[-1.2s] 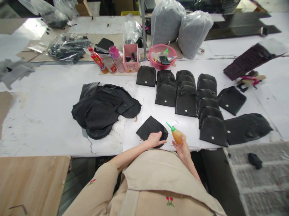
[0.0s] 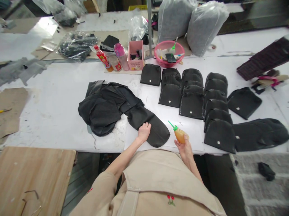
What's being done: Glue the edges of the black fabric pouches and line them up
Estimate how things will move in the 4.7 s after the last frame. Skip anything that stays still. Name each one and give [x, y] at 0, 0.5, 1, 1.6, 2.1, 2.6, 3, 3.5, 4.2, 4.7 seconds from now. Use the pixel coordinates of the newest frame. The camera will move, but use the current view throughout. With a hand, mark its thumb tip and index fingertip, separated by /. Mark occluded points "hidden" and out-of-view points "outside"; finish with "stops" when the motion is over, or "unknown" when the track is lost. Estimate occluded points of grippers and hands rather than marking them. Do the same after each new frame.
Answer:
glue bottle with green nozzle: [180, 136] [180, 136] [185, 136] [178, 128] [171, 119] [168, 118] [168, 117] [169, 121] [172, 128] [174, 133]
black fabric pouch: [157, 131] [156, 131] [151, 127] stops
left hand: [149, 130]/[150, 127] [146, 121]/[147, 121] [149, 116]/[148, 118] [156, 125]/[154, 120] [158, 127]/[155, 117] stops
right hand: [184, 134]/[181, 135] [184, 134]/[181, 134] [189, 135]/[185, 135] [178, 127]/[182, 128] [167, 119]/[174, 116] [166, 118]/[171, 114] [165, 118]/[170, 113] [165, 121]/[171, 117] [168, 128]/[174, 123] [170, 133]/[176, 128]

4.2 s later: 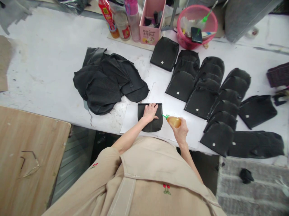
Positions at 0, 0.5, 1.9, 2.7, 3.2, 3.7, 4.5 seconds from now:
glue bottle with green nozzle: [174, 122] [174, 128] [172, 138] [177, 138] stops
left hand: [158, 117]/[158, 105] [158, 117]/[158, 106] [156, 129]/[158, 126] [157, 127]/[158, 125] [161, 125]/[160, 122] [161, 124]/[161, 122] [163, 122]/[162, 120]
right hand: [171, 121]/[177, 118] [171, 127]/[178, 123] [169, 139]/[176, 134] [174, 139]/[181, 135] stops

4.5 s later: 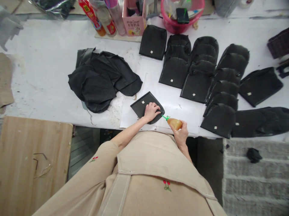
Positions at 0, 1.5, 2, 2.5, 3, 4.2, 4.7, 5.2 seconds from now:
glue bottle with green nozzle: [175, 124] [170, 127] [169, 127] [166, 129] [166, 127] hidden hidden hidden
black fabric pouch: [147, 107] [150, 105] [150, 105] [150, 105] [150, 105] [152, 106] [154, 106] [150, 108]
left hand: [160, 112]/[159, 110] [153, 119]/[155, 114] [153, 119]/[155, 114] [153, 118]/[155, 114] [151, 118]/[155, 114] [158, 117]/[158, 113] [159, 114]/[160, 110] [159, 115]/[158, 109]
right hand: [170, 124]/[179, 121] [166, 128]/[174, 124] [165, 129]/[173, 124] [162, 130]/[170, 126] [161, 128]/[170, 123] unknown

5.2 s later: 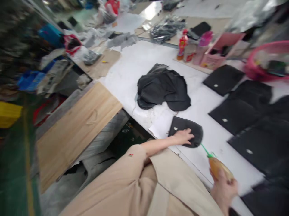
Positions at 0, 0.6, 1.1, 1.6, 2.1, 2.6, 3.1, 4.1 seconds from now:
glue bottle with green nozzle: hidden [214, 169] [213, 166] [211, 165] [210, 166] [207, 166] [200, 163] [187, 159]

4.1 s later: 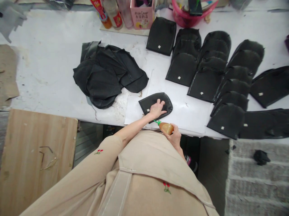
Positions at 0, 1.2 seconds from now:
glue bottle with green nozzle: [166, 128] [186, 129]
left hand: [166, 112]/[164, 105] [146, 109]/[143, 111]
right hand: [162, 130]/[170, 124] [190, 127]/[187, 124]

